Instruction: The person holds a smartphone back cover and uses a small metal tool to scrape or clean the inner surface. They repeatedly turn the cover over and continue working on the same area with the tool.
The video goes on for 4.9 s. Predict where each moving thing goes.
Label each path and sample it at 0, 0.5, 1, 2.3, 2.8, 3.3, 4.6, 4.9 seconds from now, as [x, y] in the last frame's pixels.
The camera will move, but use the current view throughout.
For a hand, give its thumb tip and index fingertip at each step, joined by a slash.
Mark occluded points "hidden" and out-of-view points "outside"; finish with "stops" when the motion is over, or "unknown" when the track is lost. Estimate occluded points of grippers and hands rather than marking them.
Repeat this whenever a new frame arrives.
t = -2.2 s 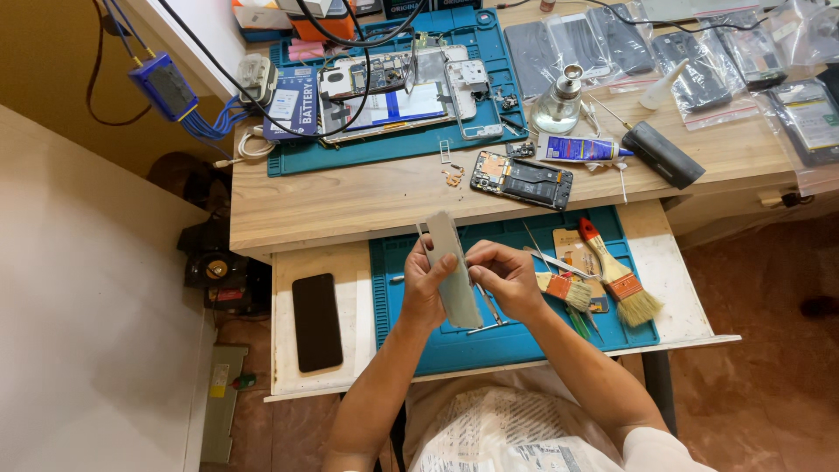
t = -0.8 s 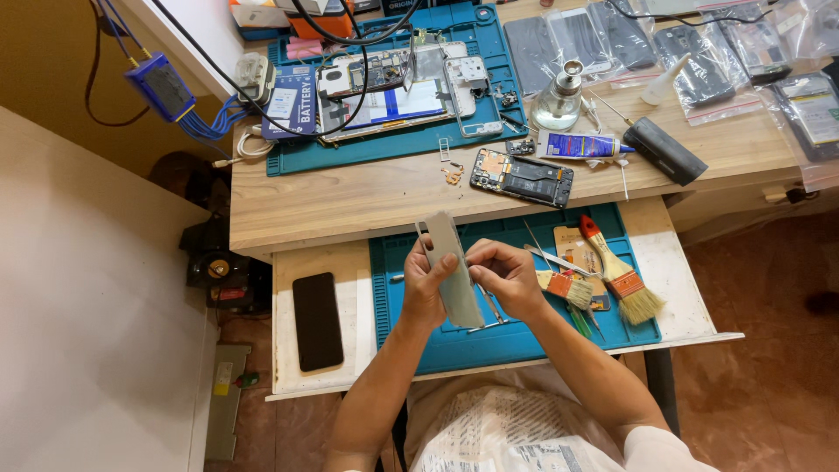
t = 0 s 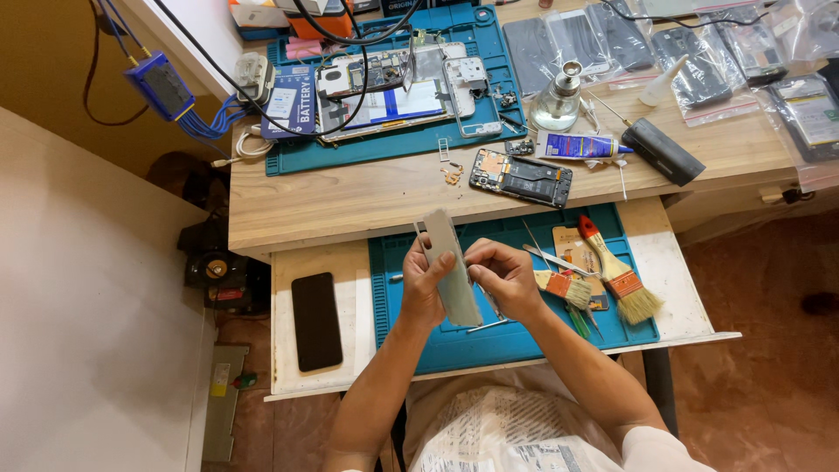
silver smartphone back cover: [451, 269] [452, 269] [426, 251] [454, 272] stops
small metal scraping tool: [467, 265] [469, 264] [475, 241] [502, 231] [474, 250] [468, 260] stops
left hand: [453, 254]/[440, 248] [456, 254]/[443, 251] [419, 241]/[401, 233] [464, 260]/[452, 248] [458, 256]/[437, 224] [454, 251]/[443, 237] [451, 251]/[437, 248] [449, 250]/[435, 247]
right hand: [469, 269]/[462, 263] [470, 265]/[464, 260] [484, 248]/[476, 239] [475, 236]/[483, 213] [483, 257]/[473, 246] [472, 262]/[465, 256] [464, 266]/[460, 257] [463, 266]/[459, 257]

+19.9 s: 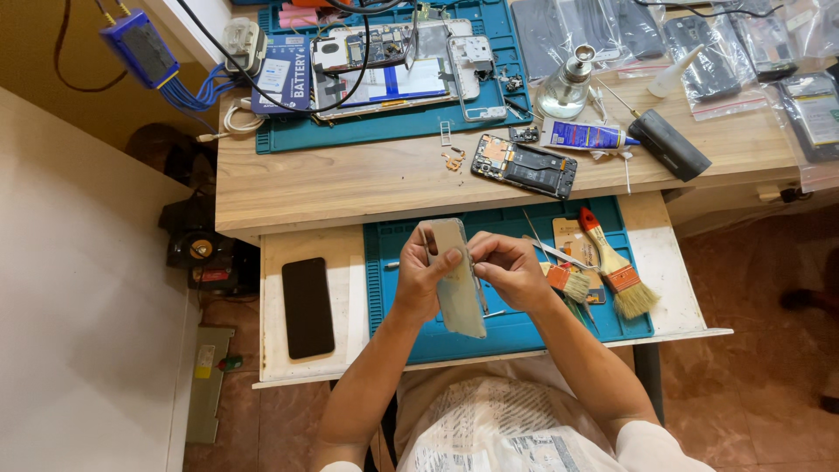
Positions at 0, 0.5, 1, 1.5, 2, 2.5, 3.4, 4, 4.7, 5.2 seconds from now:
right hand: [470, 268]/[469, 260] [470, 268]/[468, 261] [470, 267]/[467, 260] [469, 267]/[466, 259] [469, 260]/[465, 254] stops

